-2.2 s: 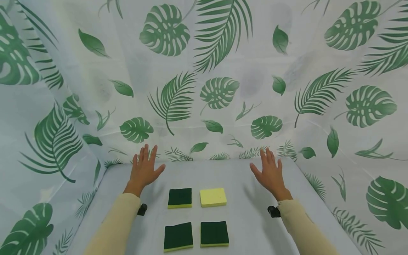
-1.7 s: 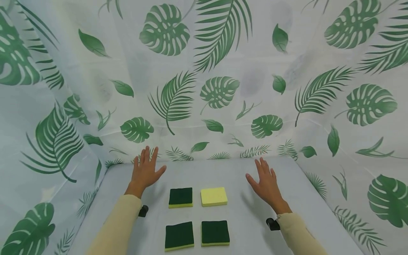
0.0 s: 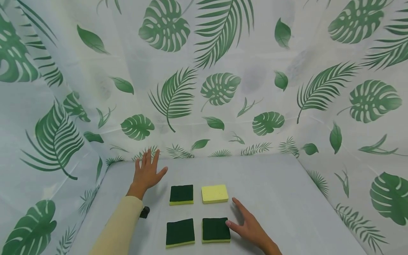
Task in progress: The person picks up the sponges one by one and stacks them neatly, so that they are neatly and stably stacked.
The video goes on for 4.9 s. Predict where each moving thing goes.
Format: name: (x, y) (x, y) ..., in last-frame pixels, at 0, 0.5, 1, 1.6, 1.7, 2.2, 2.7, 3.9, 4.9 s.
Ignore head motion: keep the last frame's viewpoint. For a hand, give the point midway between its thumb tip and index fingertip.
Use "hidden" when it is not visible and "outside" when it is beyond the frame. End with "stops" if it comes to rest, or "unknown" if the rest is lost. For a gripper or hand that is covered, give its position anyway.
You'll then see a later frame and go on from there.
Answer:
right hand: (235, 208) (231, 215) (229, 221) (229, 227) stops

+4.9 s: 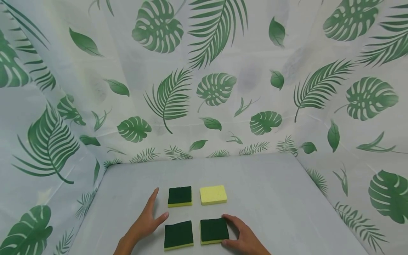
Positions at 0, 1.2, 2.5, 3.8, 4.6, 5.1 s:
green-topped yellow sponge: (178, 235) (178, 235) (176, 234) (185, 227) (202, 225) (212, 227)
left hand: (171, 198) (177, 223) (179, 230) (189, 223) (204, 221) (213, 224)

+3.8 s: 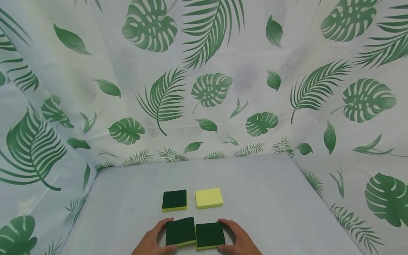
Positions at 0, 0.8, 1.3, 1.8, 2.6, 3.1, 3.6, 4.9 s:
green-topped yellow sponge: (180, 232) (197, 230) (208, 232) stops
left hand: (184, 228) (200, 226) (209, 229) (212, 230) (212, 231) (212, 231) (206, 220) unknown

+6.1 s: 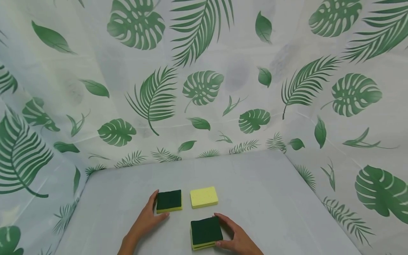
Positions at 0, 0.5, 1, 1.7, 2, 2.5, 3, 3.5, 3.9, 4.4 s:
green-topped yellow sponge: (169, 201) (169, 201) (169, 201) (168, 199) (168, 198) (169, 192) (173, 188) (182, 188) (190, 193) (199, 207)
left hand: (171, 200) (172, 200) (172, 200) (172, 199) (171, 198) (171, 192) (176, 188) (184, 187) (192, 192) (201, 205)

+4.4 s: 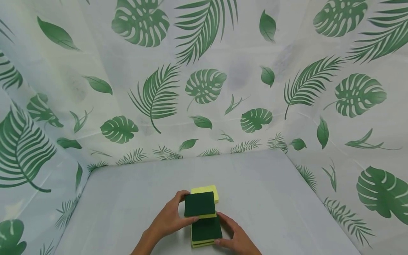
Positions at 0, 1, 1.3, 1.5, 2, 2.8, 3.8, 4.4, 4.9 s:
green-topped yellow sponge: (200, 205) (206, 225) stops
left hand: (202, 203) (207, 222) (208, 224) (208, 225) (208, 226) (193, 201) (190, 188) (197, 190) (202, 191)

